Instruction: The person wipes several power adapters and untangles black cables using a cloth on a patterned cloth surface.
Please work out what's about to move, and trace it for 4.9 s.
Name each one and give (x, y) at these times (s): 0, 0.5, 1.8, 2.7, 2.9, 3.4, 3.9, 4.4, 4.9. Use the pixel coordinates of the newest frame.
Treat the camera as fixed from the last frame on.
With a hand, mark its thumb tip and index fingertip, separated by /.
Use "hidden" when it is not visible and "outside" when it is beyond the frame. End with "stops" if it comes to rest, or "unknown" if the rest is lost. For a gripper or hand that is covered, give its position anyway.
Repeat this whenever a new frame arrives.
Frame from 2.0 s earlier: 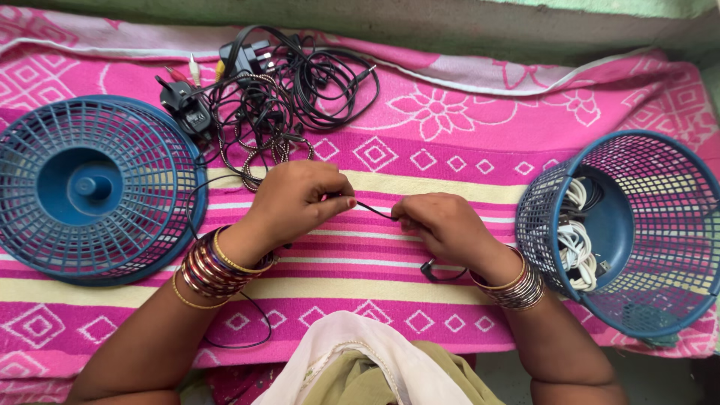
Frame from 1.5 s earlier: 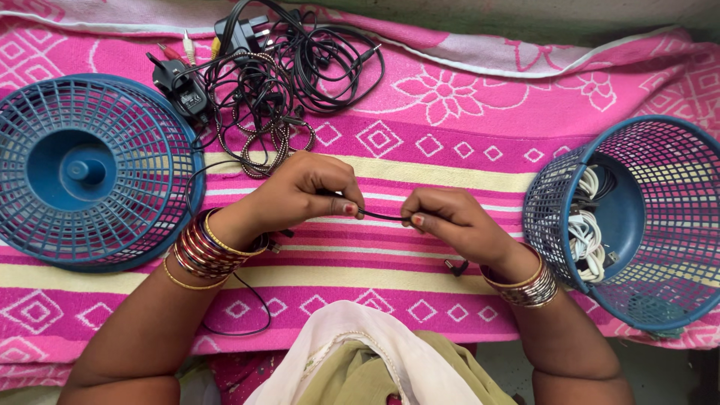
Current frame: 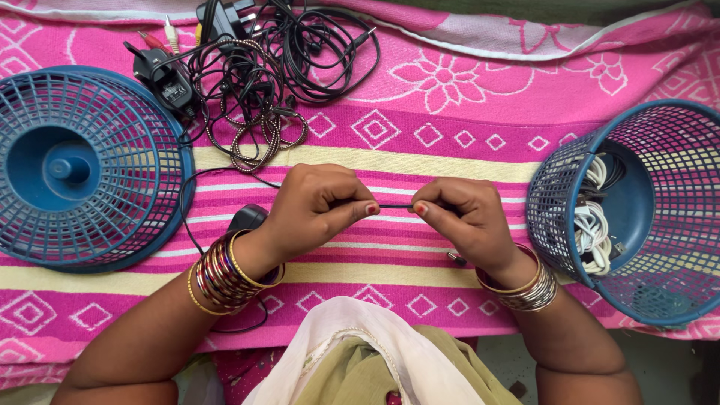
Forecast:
black power adapter with thin cable: (249, 222) (243, 220) (243, 219) (236, 215) (245, 216) (243, 217) (243, 220) (243, 211) (266, 219)
left hand: (376, 210)/(370, 207) (386, 202)/(377, 197) (226, 95)/(205, 102) (361, 209)/(373, 188) (371, 212)/(377, 191) (363, 201)/(357, 197) (370, 209)/(363, 205) (357, 180)/(350, 185) (318, 136)/(309, 141)
right hand: (420, 207)/(416, 210) (392, 202)/(393, 199) (435, 166)/(431, 173) (380, 208)/(374, 201) (383, 210)/(386, 200) (418, 164)/(395, 178) (382, 206)/(384, 204) (443, 160)/(447, 152) (470, 120)/(479, 116)

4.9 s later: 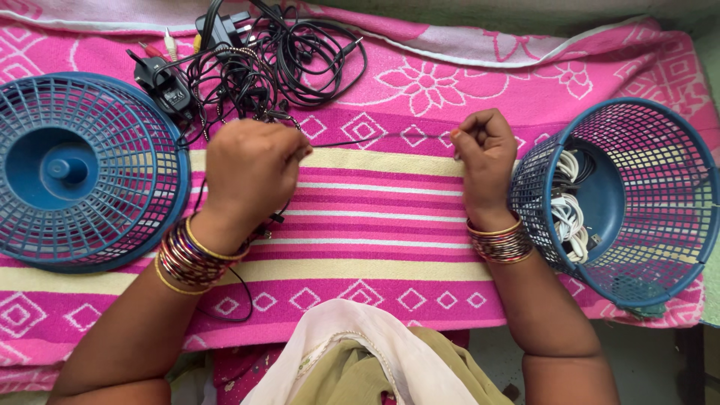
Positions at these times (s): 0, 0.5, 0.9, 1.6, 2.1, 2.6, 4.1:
black power adapter with thin cable: (259, 226) (239, 222) (232, 223) (234, 218) (237, 218) (263, 224) (300, 335)
left hand: (309, 145)/(300, 150) (353, 206)/(345, 211) (335, 182)/(337, 184) (350, 193)/(345, 191) (349, 185)/(345, 185) (319, 172)/(313, 176) outside
right hand: (453, 128)/(461, 124) (363, 207)/(373, 200) (422, 148)/(433, 152) (406, 164)/(409, 140) (447, 133)/(445, 135) (536, 98)/(523, 99) (357, 216)/(358, 193)

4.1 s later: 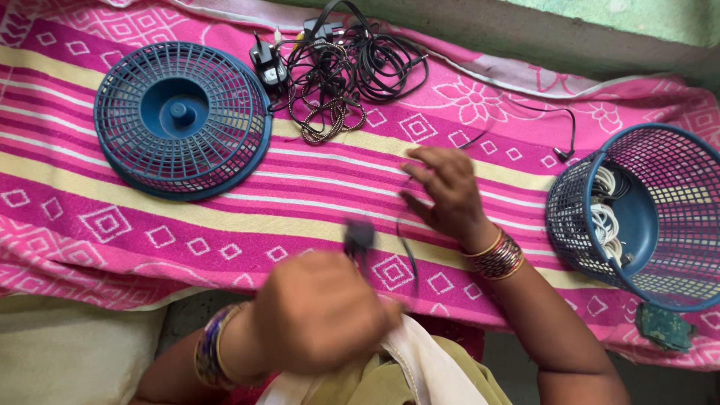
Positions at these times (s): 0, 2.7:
black power adapter with thin cable: (359, 239) (394, 198)
left hand: (388, 319)/(386, 301) (407, 223)/(423, 200)

